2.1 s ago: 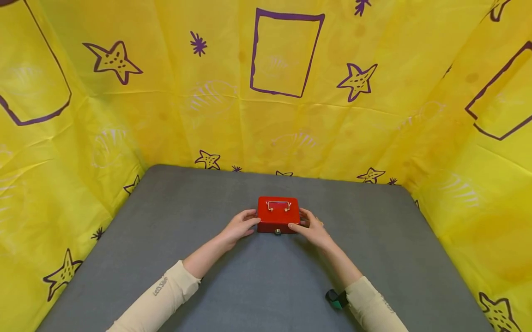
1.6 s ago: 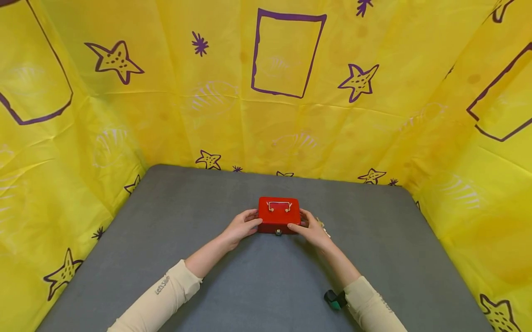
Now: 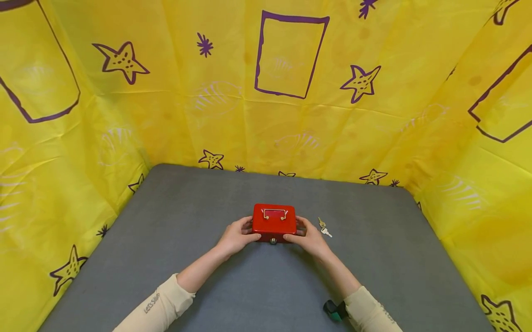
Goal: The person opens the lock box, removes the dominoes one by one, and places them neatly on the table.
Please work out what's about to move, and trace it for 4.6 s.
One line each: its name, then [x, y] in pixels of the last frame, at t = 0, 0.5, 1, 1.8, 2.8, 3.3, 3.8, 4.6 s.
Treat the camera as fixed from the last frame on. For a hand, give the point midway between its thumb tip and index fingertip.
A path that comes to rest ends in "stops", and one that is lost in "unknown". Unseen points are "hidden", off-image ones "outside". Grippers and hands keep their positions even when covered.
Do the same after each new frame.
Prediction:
left hand: [254, 228] [254, 227] [253, 224] [252, 220] [251, 216] [251, 214] stops
right hand: [287, 228] [286, 227] [286, 225] [285, 223] [285, 218] stops

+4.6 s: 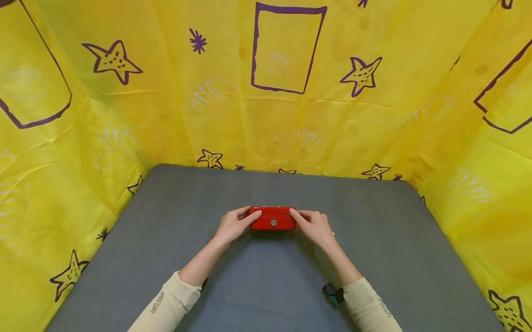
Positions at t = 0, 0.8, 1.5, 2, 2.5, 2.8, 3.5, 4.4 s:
right hand: [288, 215] [301, 217] [320, 219] [325, 222] [325, 223] [325, 223] [325, 225] [321, 225]

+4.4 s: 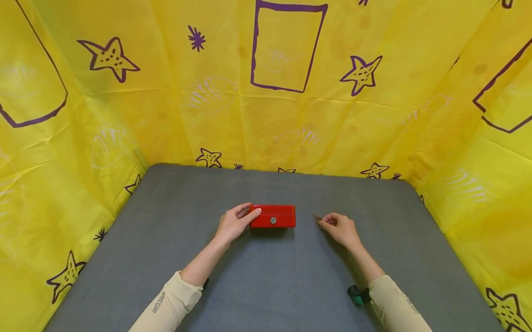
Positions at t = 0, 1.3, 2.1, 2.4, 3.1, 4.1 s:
small keys on a ring: [319, 220] [298, 222] [280, 224] [280, 224] [275, 221] [274, 221]
right hand: [320, 224] [298, 227] [279, 231] [278, 230] [273, 225] [272, 224]

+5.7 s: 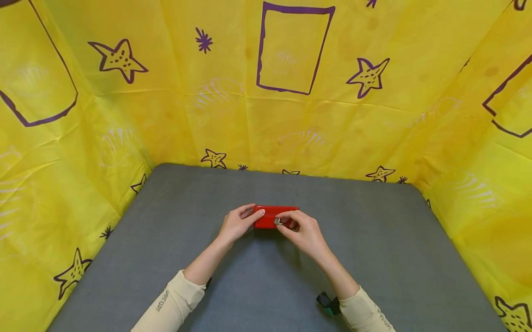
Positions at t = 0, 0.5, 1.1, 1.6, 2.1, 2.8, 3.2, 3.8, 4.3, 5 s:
red metal lock box: [277, 218] [276, 218] [276, 218] [277, 218] [276, 220] [276, 225] [276, 229] [276, 233] stops
small keys on a ring: [278, 222] [279, 223] [277, 226] [279, 226] [278, 228] [277, 238] [277, 246] [276, 255] [276, 259] [275, 261]
right hand: [275, 225] [275, 227] [281, 223] [294, 212] [292, 217] [292, 224] [292, 229] [291, 236] stops

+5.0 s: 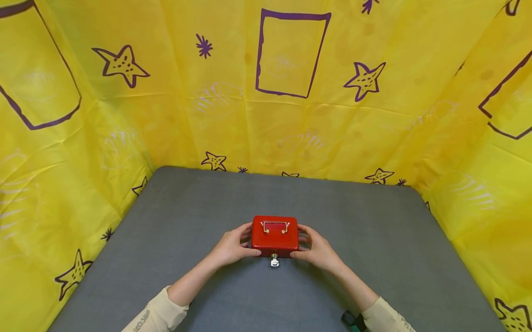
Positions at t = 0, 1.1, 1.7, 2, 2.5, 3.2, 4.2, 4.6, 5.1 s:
right hand: [291, 240] [285, 237] [284, 237] [284, 237] [284, 236] [287, 229] [289, 215] [291, 210] [292, 205]

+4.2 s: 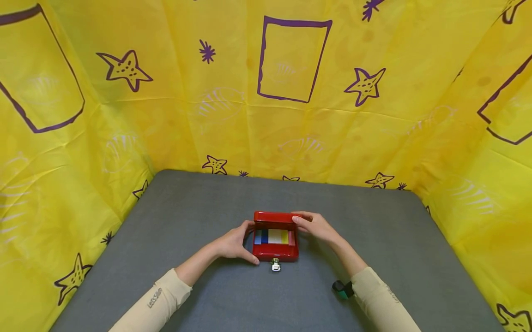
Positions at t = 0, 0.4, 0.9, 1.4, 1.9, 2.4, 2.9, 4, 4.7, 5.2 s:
right hand: [290, 218] [292, 213] [293, 208] [294, 206] [299, 208] [295, 218] [278, 229] [261, 241] [256, 246] [256, 250]

